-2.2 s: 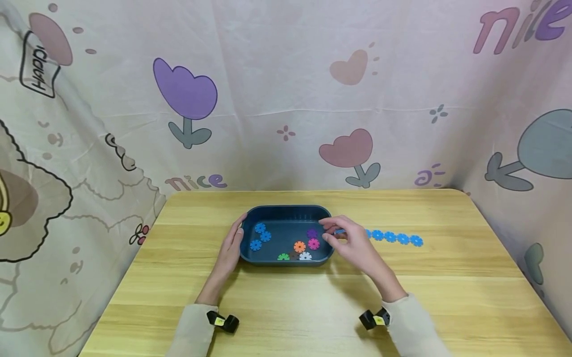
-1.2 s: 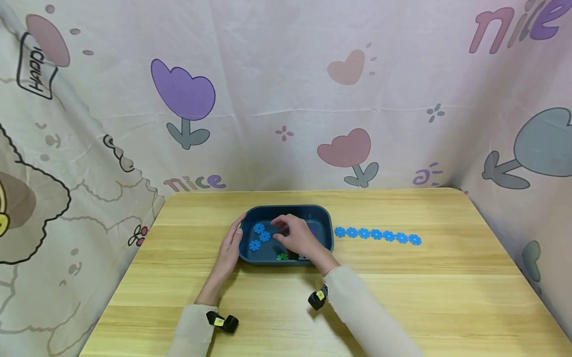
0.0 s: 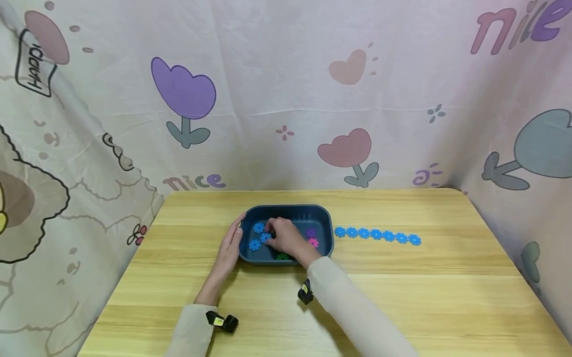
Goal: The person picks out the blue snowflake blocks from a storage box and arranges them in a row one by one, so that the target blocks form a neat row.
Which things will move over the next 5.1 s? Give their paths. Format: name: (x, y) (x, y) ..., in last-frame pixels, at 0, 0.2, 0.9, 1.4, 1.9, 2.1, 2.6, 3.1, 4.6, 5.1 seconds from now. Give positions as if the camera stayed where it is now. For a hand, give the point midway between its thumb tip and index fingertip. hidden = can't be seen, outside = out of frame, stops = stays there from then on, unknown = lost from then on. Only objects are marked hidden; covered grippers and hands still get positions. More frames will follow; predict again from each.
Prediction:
blue snowflake block: (265, 238) (267, 237) (277, 228) (292, 223) (310, 219) (319, 221) (344, 220) (377, 220) (432, 236) (430, 240)
right hand: (258, 239) (261, 236) (269, 226) (284, 224) (303, 222) (312, 223) (339, 222) (373, 223) (429, 237) (427, 242)

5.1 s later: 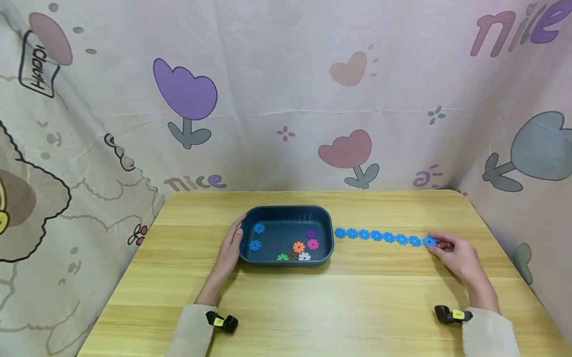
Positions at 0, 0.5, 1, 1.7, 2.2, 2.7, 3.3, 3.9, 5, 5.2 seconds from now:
right hand: (428, 243) (427, 243) (428, 241) (412, 227) (375, 230) (339, 241) (301, 239) (268, 236) (246, 244) (246, 246)

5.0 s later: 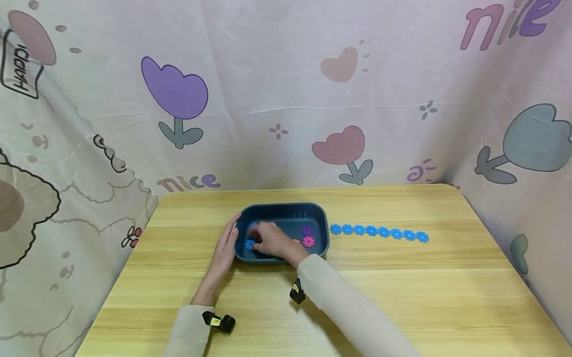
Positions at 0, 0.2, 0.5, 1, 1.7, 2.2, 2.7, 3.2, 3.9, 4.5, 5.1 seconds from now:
blue snowflake block: (250, 245) (250, 245) (251, 247) (253, 244) (263, 233) (271, 232) (284, 230) (303, 229) (337, 226) (377, 218) (403, 215)
right hand: (241, 243) (241, 246) (242, 248) (246, 243) (255, 234) (263, 234) (277, 233) (296, 233) (333, 229) (373, 221) (401, 217)

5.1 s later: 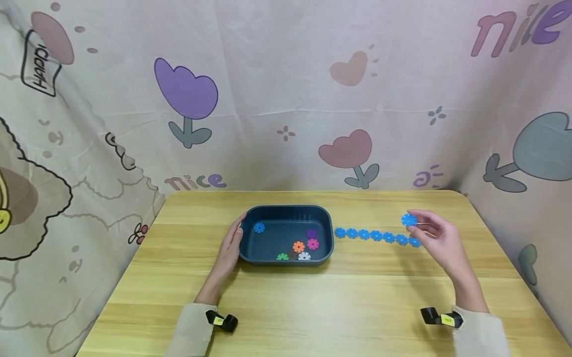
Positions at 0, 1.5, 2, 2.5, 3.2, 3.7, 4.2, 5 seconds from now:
blue snowflake block: (409, 220) (446, 241) (442, 242) stops
right hand: (407, 222) (445, 241) (443, 243) (442, 243) (443, 239) (428, 228) (387, 227) (333, 235)

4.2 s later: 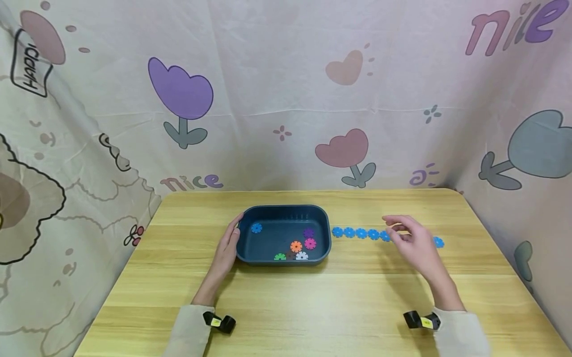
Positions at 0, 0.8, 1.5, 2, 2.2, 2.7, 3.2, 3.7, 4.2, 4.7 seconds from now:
right hand: (384, 226) (331, 235) (285, 227) (268, 222) (260, 221) (252, 226) (249, 231) (250, 234) (251, 233) (254, 229)

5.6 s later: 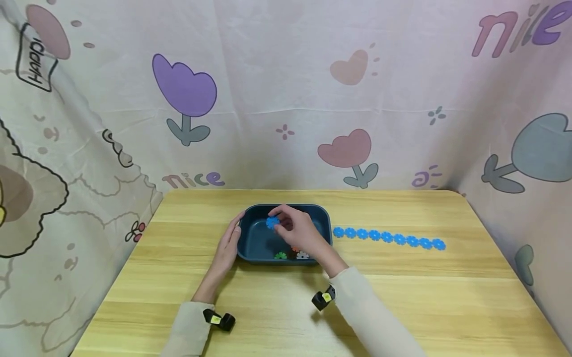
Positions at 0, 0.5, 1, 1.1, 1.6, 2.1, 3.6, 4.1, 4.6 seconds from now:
blue snowflake block: (273, 222) (293, 222) (318, 223) (325, 223) (361, 221) (399, 215) (457, 244) stops
right hand: (265, 222) (285, 225) (313, 225) (320, 225) (358, 224) (397, 218) (457, 246) stops

